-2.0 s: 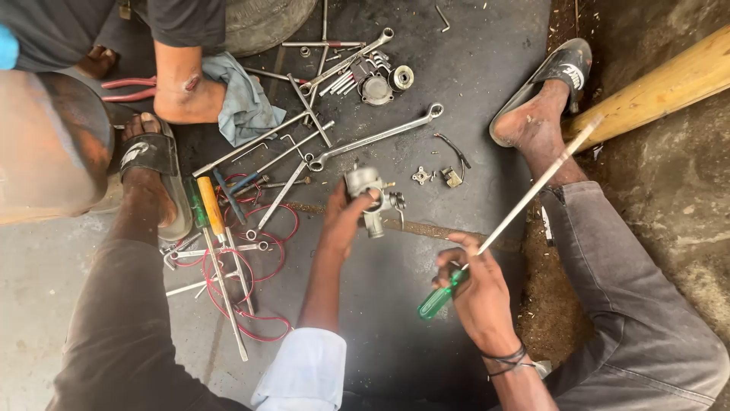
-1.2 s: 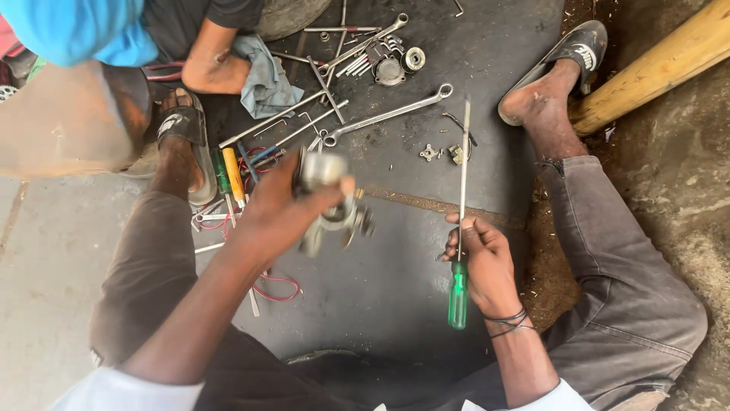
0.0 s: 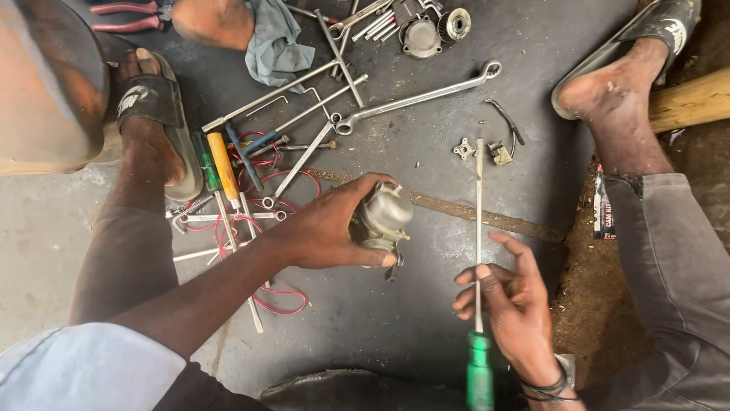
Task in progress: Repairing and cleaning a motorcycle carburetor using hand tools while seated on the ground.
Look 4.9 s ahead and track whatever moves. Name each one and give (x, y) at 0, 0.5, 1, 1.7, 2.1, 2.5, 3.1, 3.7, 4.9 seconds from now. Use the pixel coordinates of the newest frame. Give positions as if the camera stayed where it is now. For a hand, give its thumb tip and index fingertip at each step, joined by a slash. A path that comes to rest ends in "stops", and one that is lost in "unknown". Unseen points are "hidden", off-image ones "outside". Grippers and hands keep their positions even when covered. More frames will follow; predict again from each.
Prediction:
silver metal carburetor: (383, 219) (396, 234) (387, 223) (390, 229) (397, 231) (394, 238) (394, 223) (396, 225) (405, 215)
long green-handled screwdriver: (479, 285) (570, 281) (652, 312) (626, 314) (588, 293) (632, 326) (641, 319) (653, 279) (702, 164)
left hand: (391, 264)/(391, 185) (397, 286)/(413, 191) (383, 265)/(398, 194) (386, 268)/(406, 200) (397, 266)/(408, 197) (393, 269)/(410, 200) (385, 263)/(405, 191) (386, 270)/(407, 193) (398, 264)/(412, 180)
right hand: (481, 271)/(494, 237) (580, 323)/(576, 264) (670, 314)/(594, 295) (625, 312)/(560, 289) (635, 304)/(573, 292) (592, 306)/(544, 294) (630, 314)/(567, 296) (602, 281)/(554, 221) outside

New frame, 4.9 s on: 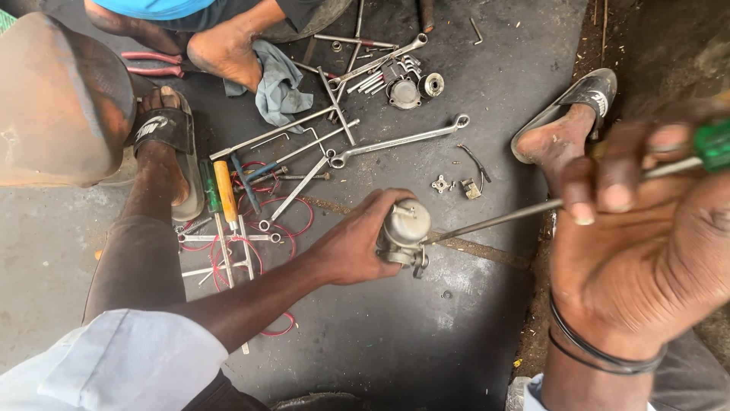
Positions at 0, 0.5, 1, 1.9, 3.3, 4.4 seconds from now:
silver metal carburetor: (405, 231) (403, 236) (395, 237) (388, 240) (430, 271) (447, 241)
long green-handled screwdriver: (622, 185) (650, 237) (670, 274) (499, 139) stops
left hand: (397, 273)/(411, 201) (393, 278)/(410, 200) (399, 277)/(398, 204) (381, 277)/(390, 211) (405, 274)/(419, 200) (415, 214)/(429, 214)

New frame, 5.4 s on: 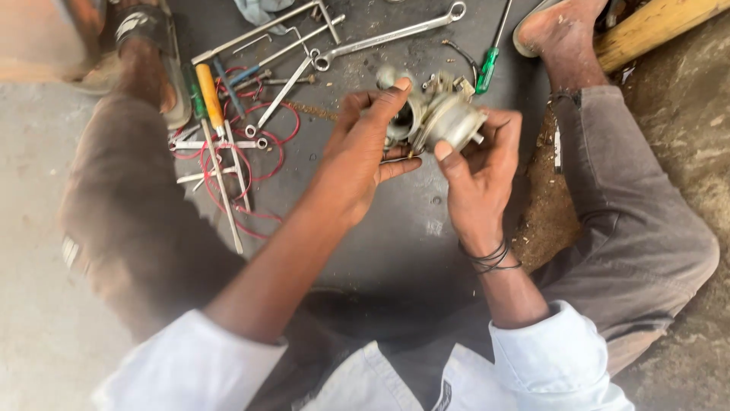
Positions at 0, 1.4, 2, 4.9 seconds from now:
silver metal carburetor: (431, 116) (484, 192) (551, 152) (418, 132)
left hand: (400, 86)/(391, 99) outside outside (359, 212)/(338, 134)
right hand: (433, 145)/(470, 126) (546, 277)/(561, 207) (612, 242)/(617, 163) (433, 155)/(471, 127)

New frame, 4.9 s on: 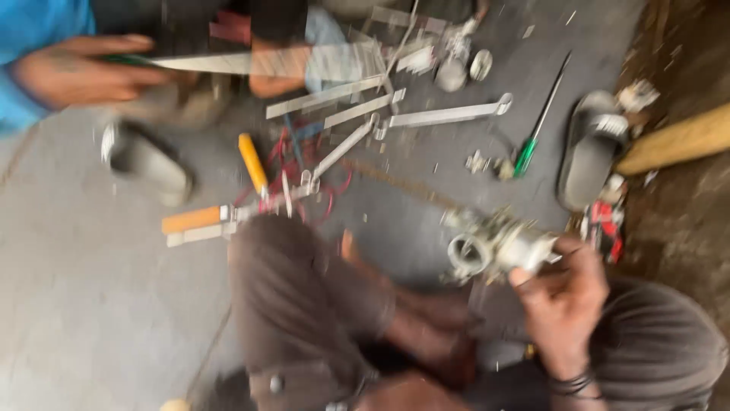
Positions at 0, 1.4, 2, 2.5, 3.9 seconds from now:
silver metal carburetor: (497, 245) (430, 273) (422, 274) (429, 274) (434, 270)
left hand: (494, 360)/(463, 273) (407, 260)/(418, 251) (398, 255)/(418, 254) (407, 255)/(427, 260) (410, 253)/(434, 265)
right hand: (513, 272)/(546, 249) (423, 287)/(438, 242) (426, 294)/(440, 252) (420, 288)/(446, 250) (426, 283)/(444, 248)

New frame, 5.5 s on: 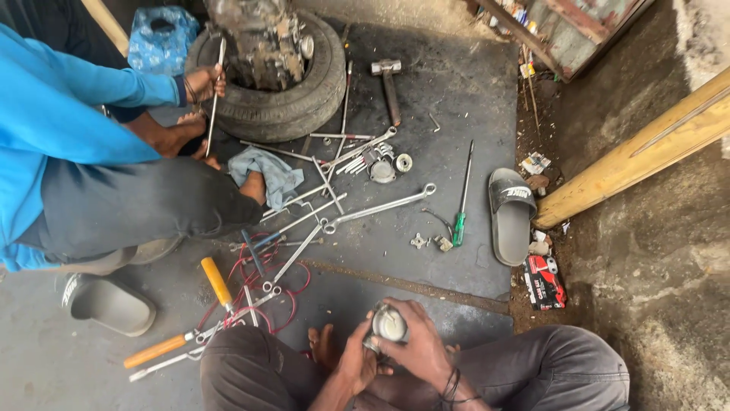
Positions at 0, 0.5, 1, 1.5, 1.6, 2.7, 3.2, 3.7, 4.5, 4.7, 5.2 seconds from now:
silver metal carburetor: (388, 326) (389, 335) (389, 330) (393, 319) (395, 322) (396, 314) (393, 316) (398, 310) stops
right hand: (378, 341)/(385, 300) (379, 350)/(387, 305) (381, 346)/(388, 303) (388, 332)/(394, 295) (390, 329)/(395, 296) (393, 326)/(399, 288) (395, 327)/(395, 286) (395, 302)/(408, 271) (427, 233)/(416, 231) (424, 237)/(417, 236) (373, 224)/(382, 209)

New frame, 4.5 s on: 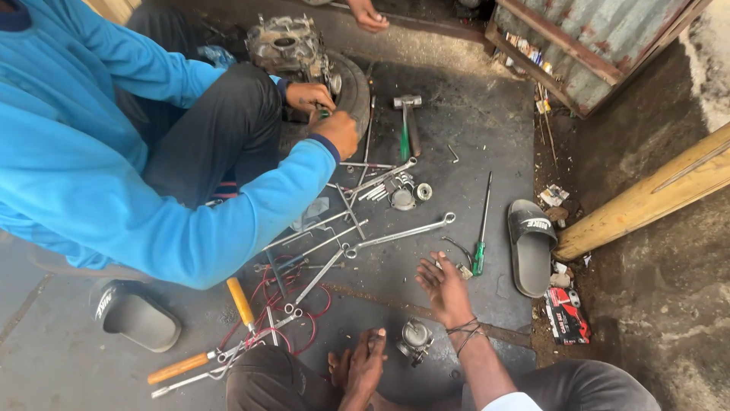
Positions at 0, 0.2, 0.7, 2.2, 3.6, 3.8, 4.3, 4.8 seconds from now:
shorter green-handled screwdriver: (404, 134) (404, 134) (404, 134) outside outside outside (428, 405) (421, 405)
left hand: (382, 334)/(380, 332) (381, 334)/(380, 333) (393, 339)/(383, 335) (383, 351)/(386, 339) (365, 366)/(368, 356) (413, 367)/(401, 370) (374, 357)/(389, 370) (368, 361)/(377, 370)
right hand: (442, 257)/(430, 255) (438, 261)/(431, 259) (386, 247)/(395, 232) outside/(402, 398) outside outside outside outside

